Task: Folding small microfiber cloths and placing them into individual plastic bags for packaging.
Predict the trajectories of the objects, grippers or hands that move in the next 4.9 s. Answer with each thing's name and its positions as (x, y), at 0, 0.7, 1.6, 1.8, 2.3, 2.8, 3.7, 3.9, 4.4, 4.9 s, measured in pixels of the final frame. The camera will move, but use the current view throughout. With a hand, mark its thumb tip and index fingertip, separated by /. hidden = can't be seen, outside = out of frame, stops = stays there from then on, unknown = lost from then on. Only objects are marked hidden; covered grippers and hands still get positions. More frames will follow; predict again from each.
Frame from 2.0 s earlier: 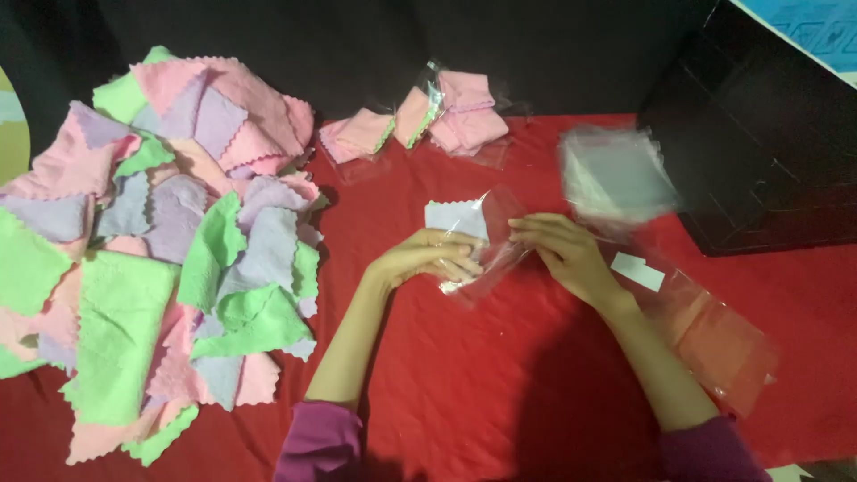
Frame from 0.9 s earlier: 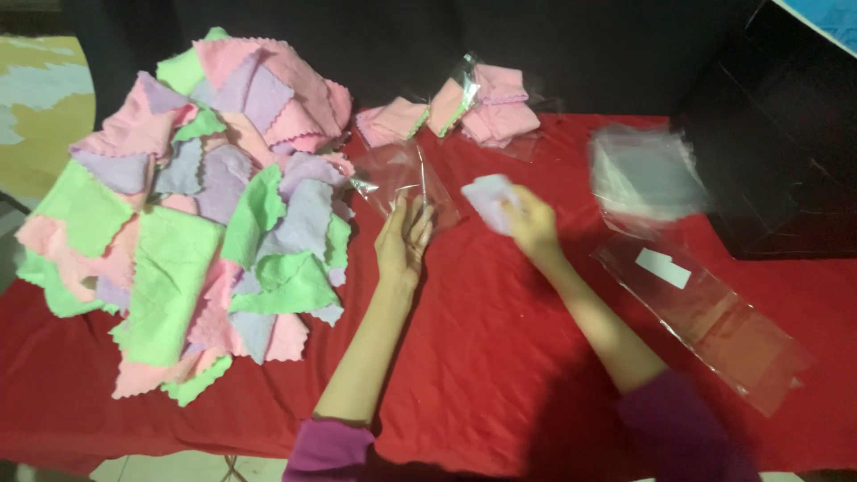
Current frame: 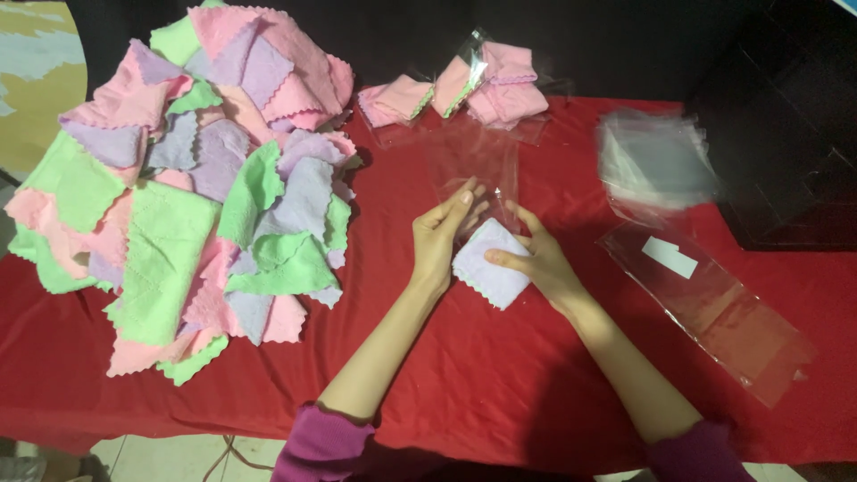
lavender and green cloth: (493, 264) (518, 245) (505, 226) (490, 210) (498, 201) (495, 201) (498, 202) (506, 208) (493, 205) (453, 119)
clear plastic bag: (475, 181) (474, 172) (454, 176) (433, 177) (472, 181) (474, 182) (498, 197) (505, 205) (496, 205) (453, 119)
left hand: (470, 194)/(472, 180) (475, 198)/(487, 183) (479, 212)/(468, 180) (459, 203)/(442, 172) (497, 215)/(476, 182) (475, 195)/(469, 176) (463, 194)/(466, 191) (470, 216)/(470, 199) (475, 227)/(470, 209) (452, 130)/(431, 133)
right hand: (487, 256)/(508, 203) (513, 231)/(528, 192) (524, 222)/(549, 187) (514, 226)/(526, 206) (519, 223)/(518, 216) (515, 224)/(513, 220) (532, 216)/(525, 210) (559, 194)/(538, 199) (545, 216)/(545, 205) (532, 232)/(528, 208)

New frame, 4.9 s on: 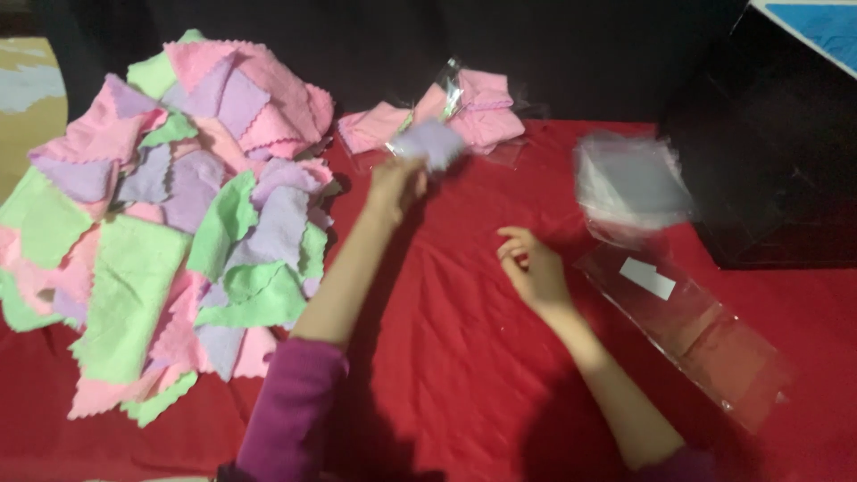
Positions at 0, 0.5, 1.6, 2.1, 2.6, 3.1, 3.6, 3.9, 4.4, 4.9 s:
lavender and green cloth: (428, 145) (387, 100) stops
clear plastic bag: (428, 145) (387, 100) stops
lavender and green cloth: (221, 224) (221, 224) (221, 224) (221, 224) (221, 224) (230, 188) (288, 216) (462, 240) (505, 278) (498, 278)
lilac and pink cloth: (291, 177) (291, 177) (291, 177) (291, 177) (291, 177) (291, 177) (291, 177) (291, 177) (393, 236) (240, 174)
grey-lavender and green cloth: (269, 261) (269, 261) (269, 261) (269, 261) (269, 261) (269, 261) (269, 261) (265, 262) (258, 263) (252, 264)
left hand: (426, 156)/(407, 159) (492, 456)/(483, 464) (407, 436)/(411, 436) unknown
right hand: (507, 256)/(502, 232) (482, 271)/(476, 260) (454, 262)/(448, 250) (451, 261)/(445, 249) (445, 261)/(440, 239) (440, 264)/(437, 232) (440, 261)/(443, 221) (489, 227)/(518, 183) (511, 242)/(496, 230) (501, 235)/(493, 229)

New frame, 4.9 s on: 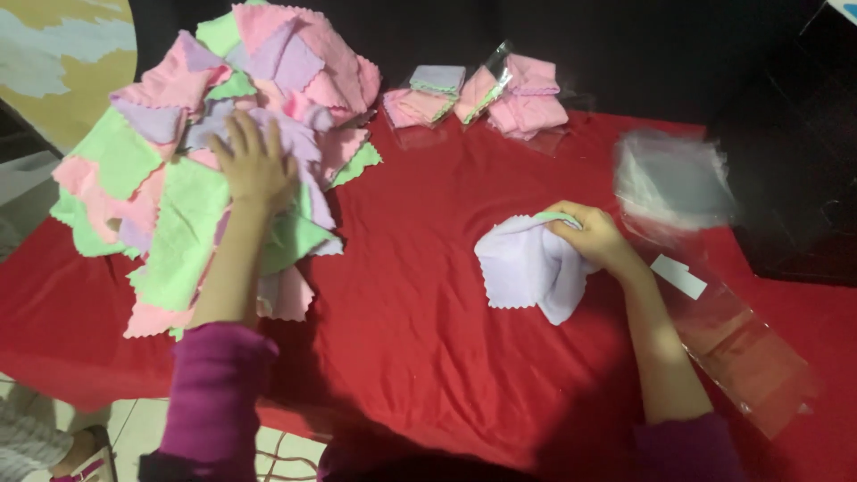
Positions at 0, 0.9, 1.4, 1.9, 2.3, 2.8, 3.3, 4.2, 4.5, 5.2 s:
lavender and green cloth: (533, 264) (506, 237) (496, 185) (482, 227) (484, 225) (492, 229) (520, 230) (520, 234) (516, 233) (487, 225)
lilac and pink cloth: (292, 139) (337, 153) stops
left hand: (296, 154)/(273, 119) (433, 190)/(428, 186) (421, 203)/(418, 187) (405, 224)/(393, 208) (416, 213)/(410, 205) (426, 208)/(425, 198) (505, 211)/(510, 199) (501, 246)/(484, 209) (480, 234)/(466, 203) (454, 229)/(454, 207)
right hand: (541, 222)/(533, 216) (560, 223)/(560, 220) (565, 231)/(556, 212) (555, 234)/(571, 236) (548, 216)/(559, 200) (553, 231)/(568, 208) (557, 225)/(570, 205) (555, 226)/(567, 205) (553, 234)/(576, 229) (477, 225)/(480, 211)

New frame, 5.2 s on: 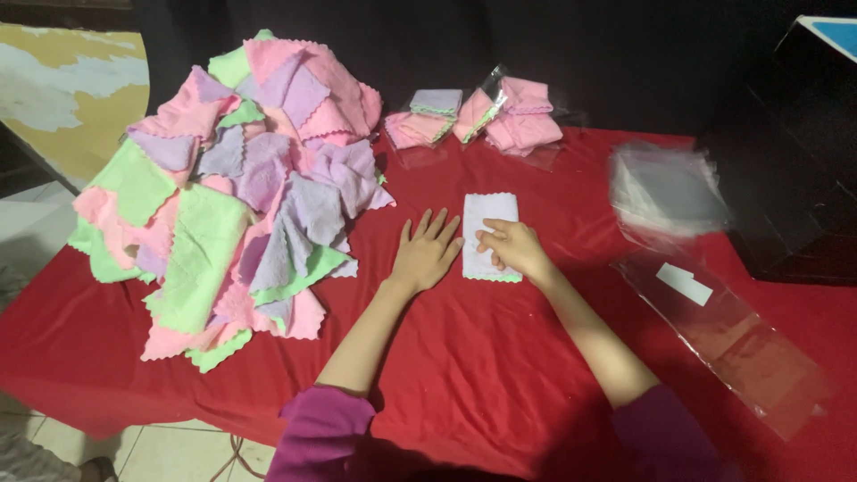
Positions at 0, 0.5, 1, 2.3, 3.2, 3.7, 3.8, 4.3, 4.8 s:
lavender and green cloth: (491, 237) (490, 239) (490, 241) (487, 233) (483, 236) (483, 236) (483, 236) (482, 237) (521, 219)
clear plastic bag: hidden hidden hidden hidden (657, 203) (492, 235) (476, 248) (429, 203) (420, 201)
left hand: (460, 241)/(458, 221) (475, 262)/(477, 231) (455, 259)/(481, 239) (470, 235)/(477, 213) (437, 225)/(432, 213) (427, 195)/(458, 214) (456, 221)/(475, 232) (444, 210)/(445, 198) (420, 198)/(415, 188)
right hand: (482, 237)/(484, 223) (497, 231)/(497, 206) (531, 266)/(512, 246) (510, 231)/(502, 210) (664, 224)/(668, 223) (527, 226)/(521, 225) (513, 237)/(505, 236) (486, 265)/(483, 233) (542, 208)/(533, 208)

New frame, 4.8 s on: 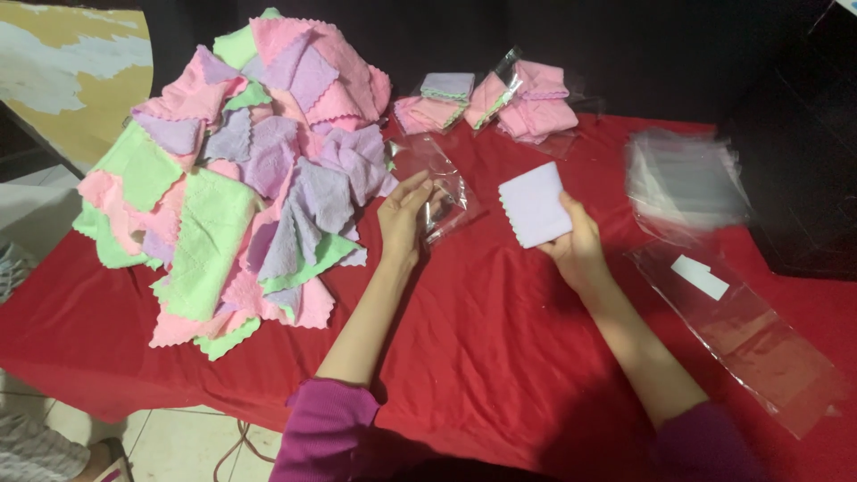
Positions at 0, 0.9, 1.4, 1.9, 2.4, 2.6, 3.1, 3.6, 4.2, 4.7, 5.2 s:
lavender and green cloth: (536, 205) (504, 231) (513, 225) (516, 221) (517, 222) (513, 218) (501, 203) (487, 198) (502, 199) (500, 194) (459, 188)
clear plastic bag: (431, 185) (442, 177) (448, 184) (454, 175) (462, 183) (452, 186) (461, 194) (479, 195) (499, 193) (507, 196) (468, 187)
left hand: (432, 182)/(426, 171) (465, 191)/(461, 173) (472, 197)/(467, 171) (483, 203)/(470, 176) (507, 219)/(497, 196) (500, 213)/(491, 195) (504, 221)/(490, 208) (505, 209)/(501, 218) (486, 200)/(486, 195) (494, 209)/(483, 220) (463, 201)/(451, 200)
right hand: (558, 193)/(548, 194) (504, 228)/(529, 200) (512, 220)/(543, 188) (515, 221)/(538, 183) (524, 216)/(556, 176) (516, 217)/(557, 184) (513, 223)/(537, 213) (511, 224)/(516, 207) (524, 222)/(506, 203) (516, 218)/(514, 194) (495, 203)/(517, 183)

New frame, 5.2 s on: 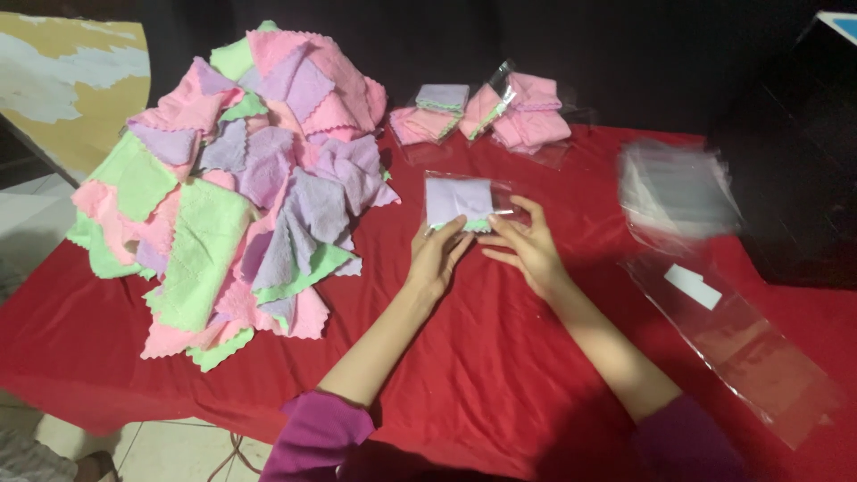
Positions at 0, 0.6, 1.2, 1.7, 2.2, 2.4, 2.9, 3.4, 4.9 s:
lavender and green cloth: (459, 204) (466, 91) stops
clear plastic bag: (467, 204) (471, 91) stops
lavender and pink cloth: (295, 76) (295, 76) (295, 76) (284, 66) (494, 196) (559, 260) (568, 262) (550, 208) (528, 256)
left hand: (463, 217)/(450, 216) (399, 202)/(392, 195) (391, 167)/(388, 149) (327, 100)/(308, 74) (515, 199)/(530, 196) (570, 275)/(581, 242) (482, 241)/(488, 234) (471, 184)/(465, 180) (465, 231)/(451, 205)
right hand: (495, 219)/(516, 199) (487, 100)/(523, 89) (513, 318)/(502, 285) (515, 313)/(503, 280) (523, 298)/(553, 242) (557, 287)/(593, 237) (602, 267)/(607, 250) (611, 226)/(609, 209) (581, 296)/(581, 288)

